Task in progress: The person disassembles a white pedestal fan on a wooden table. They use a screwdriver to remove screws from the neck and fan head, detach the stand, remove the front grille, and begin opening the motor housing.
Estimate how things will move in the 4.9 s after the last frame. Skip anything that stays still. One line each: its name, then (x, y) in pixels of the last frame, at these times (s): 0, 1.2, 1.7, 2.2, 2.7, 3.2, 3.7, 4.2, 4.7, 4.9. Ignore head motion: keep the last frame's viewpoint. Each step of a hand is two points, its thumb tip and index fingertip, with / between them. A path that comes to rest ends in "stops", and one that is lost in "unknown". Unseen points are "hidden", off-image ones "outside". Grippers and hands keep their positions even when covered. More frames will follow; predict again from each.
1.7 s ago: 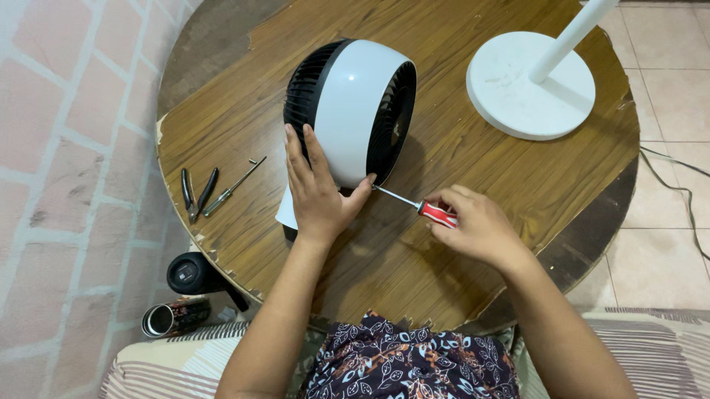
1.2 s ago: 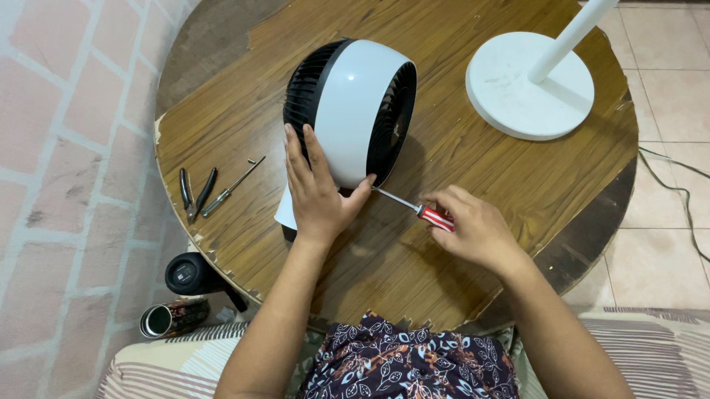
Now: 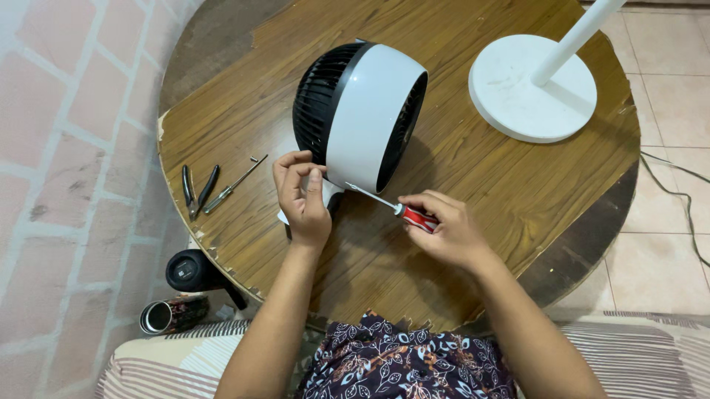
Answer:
white and black fan head: (357, 120) (365, 123) (365, 123) (368, 118) (400, 98) (408, 97) (396, 103) stops
black round front grille: (403, 131) (408, 143) (408, 143) (417, 127) (435, 103) (455, 76) (438, 82) hidden hidden hidden
red-handled screwdriver: (402, 211) (483, 190) (483, 190) (490, 196) stops
left hand: (317, 172)/(323, 172) (316, 161)/(318, 166) (297, 160)/(300, 165) (299, 177)/(299, 182) (383, 186)/(382, 188) (378, 196)/(380, 198) (341, 200)/(343, 201) (305, 205)/(310, 204) (257, 201)/(264, 194) (243, 200)/(243, 193)
right hand: (411, 227)/(403, 202) (481, 203)/(491, 186) (468, 200)/(487, 178) (383, 225)/(398, 190) (408, 212)/(436, 177) (418, 210)/(456, 177) (389, 218)/(401, 191) (321, 213)/(315, 198) (279, 202)/(278, 195) (274, 190)/(275, 186)

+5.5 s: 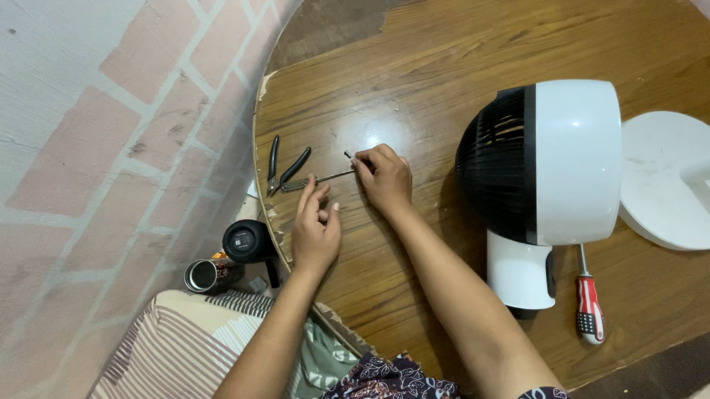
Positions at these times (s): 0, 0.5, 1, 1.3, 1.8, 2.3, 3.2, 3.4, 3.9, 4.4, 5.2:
white and black fan head: (538, 166) (538, 166) (538, 166) (538, 166) (538, 166) (538, 166) (516, 187) (509, 186) (518, 195) (533, 225) (533, 224)
black round front grille: hidden hidden hidden hidden hidden hidden (545, 174) (528, 172) (540, 186) (558, 234) (556, 228)
thin clear-handled screwdriver: (316, 181) (333, 185) (329, 195) (328, 204) (329, 205) (348, 200) (334, 221) stops
black-handled cutting pliers: (282, 168) (282, 168) (278, 172) (285, 178) (300, 196) (302, 208) stops
left hand: (335, 207)/(328, 188) (329, 206)/(322, 190) (307, 194)/(300, 188) (294, 190)/(283, 185) (309, 206)/(299, 206) (372, 225)/(365, 216) (493, 262)/(438, 196) (492, 258)/(423, 194) (501, 261)/(427, 193) (509, 280)/(444, 204) (502, 280)/(442, 205)
right hand: (354, 162)/(359, 159) (353, 163)/(359, 154) (351, 180)/(356, 177) (352, 186)/(355, 183) (353, 190)/(353, 178) (399, 238)/(403, 216) (480, 300)/(531, 265) (468, 309)/(539, 267) (477, 324)/(557, 260) (538, 295)/(568, 280) (523, 267)/(529, 253)

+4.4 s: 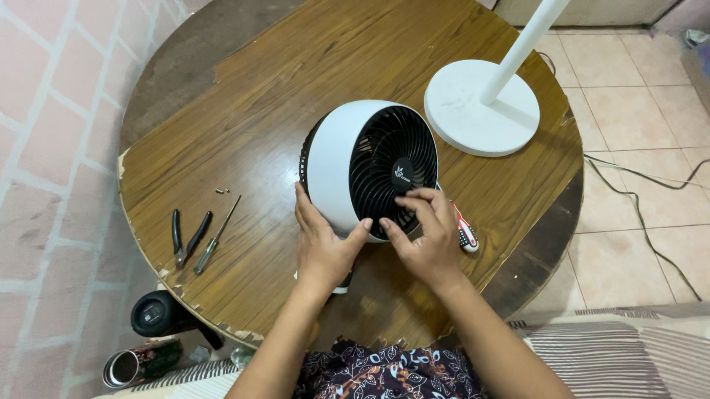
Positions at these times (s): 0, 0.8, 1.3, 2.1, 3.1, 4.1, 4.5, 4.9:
thin clear-handled screwdriver: (216, 237) (216, 237) (216, 237) (216, 237) (252, 222) (363, 197) (392, 186) (397, 193)
left hand: (367, 222)/(293, 183) (363, 224)/(290, 185) (365, 229)/(290, 183) (359, 226)/(292, 180) (251, 236)/(249, 225) (341, 196)/(329, 180) (352, 207)/(327, 166) (357, 209)/(332, 167)
right hand: (385, 223)/(401, 202) (359, 204)/(355, 191) (362, 214)/(362, 207) (357, 216)/(365, 204) (339, 222)/(363, 202) (364, 213)/(379, 212) (403, 198)/(393, 175) (414, 202)/(394, 184)

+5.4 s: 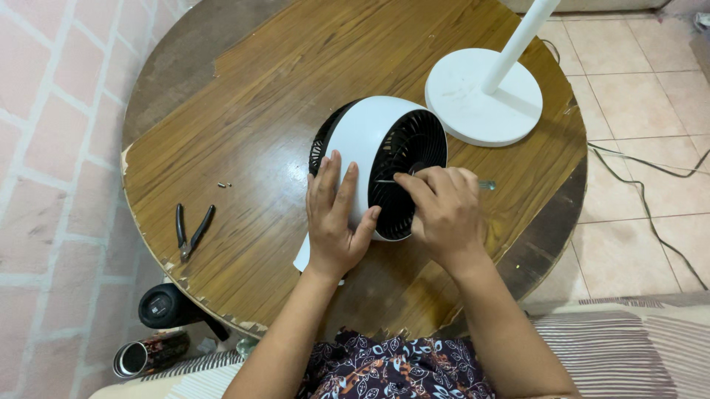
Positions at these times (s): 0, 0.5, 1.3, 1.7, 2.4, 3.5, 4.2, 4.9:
thin clear-handled screwdriver: (434, 184) (434, 180) (433, 177) (441, 178) (449, 177) (450, 186) (445, 180) (444, 182)
left hand: (377, 209)/(352, 165) (377, 210)/(352, 165) (373, 208)/(344, 161) (384, 217)/(358, 169) (385, 219)/(359, 168) (393, 231)/(363, 173) (371, 213)/(360, 172) (378, 219)/(366, 177)
right hand: (417, 195)/(400, 175) (390, 181)/(396, 181) (407, 181)/(382, 173) (393, 189)/(392, 184) (394, 185)/(397, 182) (416, 201)/(416, 200) (392, 186)/(395, 188) (391, 191)/(397, 194)

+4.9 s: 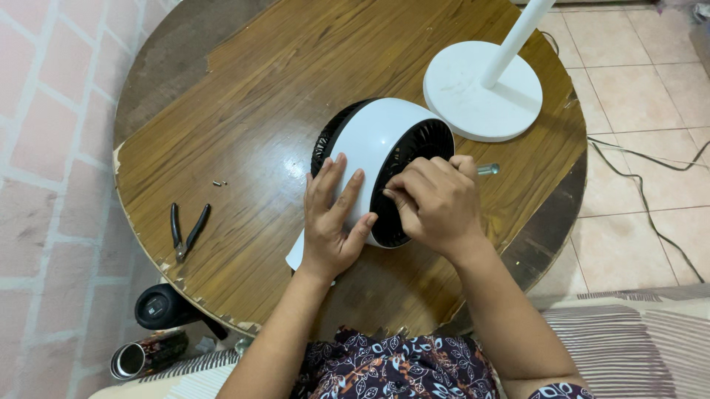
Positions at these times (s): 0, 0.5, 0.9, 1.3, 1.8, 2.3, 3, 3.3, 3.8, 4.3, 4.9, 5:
white and black fan head: (378, 171) (379, 172) (375, 168) (372, 164) (375, 158) (370, 156) (357, 151) (345, 144) (327, 134) stops
black round front grille: (413, 181) (414, 186) (407, 181) (402, 176) (395, 166) (388, 161) (377, 155) (362, 143) (338, 128) stops
thin clear-handled screwdriver: (442, 180) (445, 179) (448, 176) (454, 173) (452, 193) (459, 204) (446, 188) (440, 181) (432, 200) (387, 234) (256, 232) (241, 228)
left hand: (375, 216)/(363, 174) (387, 234)/(363, 176) (374, 216)/(350, 163) (363, 203)/(343, 156) (353, 191)/(331, 145) (343, 187)/(323, 143) (314, 171)/(293, 136) (297, 167)/(276, 137) (267, 165)/(253, 140) (268, 191)/(252, 163) (251, 247)/(251, 235) (242, 242)/(238, 231)
right hand: (388, 188)/(394, 191) (395, 195)/(408, 198) (394, 186)/(401, 186) (434, 166)/(418, 155) (439, 180)/(438, 181) (439, 186)/(442, 187) (441, 170)/(440, 175) (437, 147)/(430, 148) (437, 180)/(430, 169) (394, 220)/(391, 209) (281, 239)/(276, 223) (281, 241)/(277, 224)

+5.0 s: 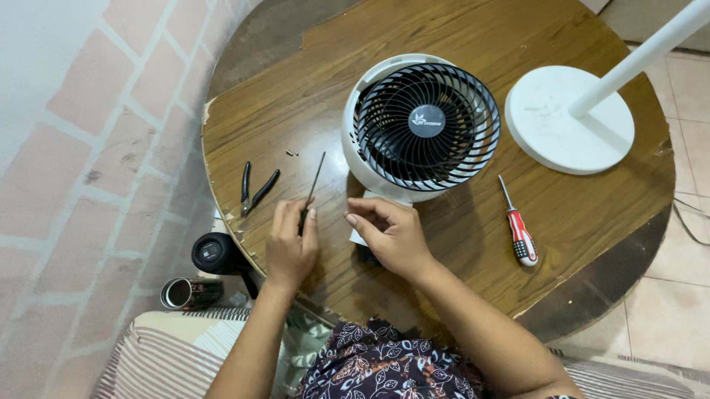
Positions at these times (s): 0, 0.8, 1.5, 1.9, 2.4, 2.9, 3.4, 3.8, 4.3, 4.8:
white and black fan head: (414, 131) (414, 131) (417, 134) (436, 137) (508, 149) (511, 151) (501, 151) stops
black round front grille: (426, 125) (426, 125) (427, 128) (455, 135) (535, 151) (540, 155) (519, 147) (398, 164) (357, 161) (352, 129)
thin clear-handled screwdriver: (308, 199) (292, 196) stops
left hand: (311, 213)/(309, 202) (296, 200)/(286, 186) (388, 181)/(338, 149) (416, 190)/(359, 147) (483, 197)/(435, 149) (478, 189)/(441, 151) (434, 173)/(427, 144) (307, 162)/(321, 134) (294, 179)/(302, 160) (341, 196)/(327, 172)
right hand: (350, 219)/(350, 203) (373, 226)/(374, 215) (470, 172)/(498, 147) (500, 184)/(500, 183) (565, 208)/(562, 216) (567, 215)/(556, 222) (544, 216)/(532, 212) (437, 225)/(436, 216) (363, 197)/(372, 187) (346, 186)/(363, 172)

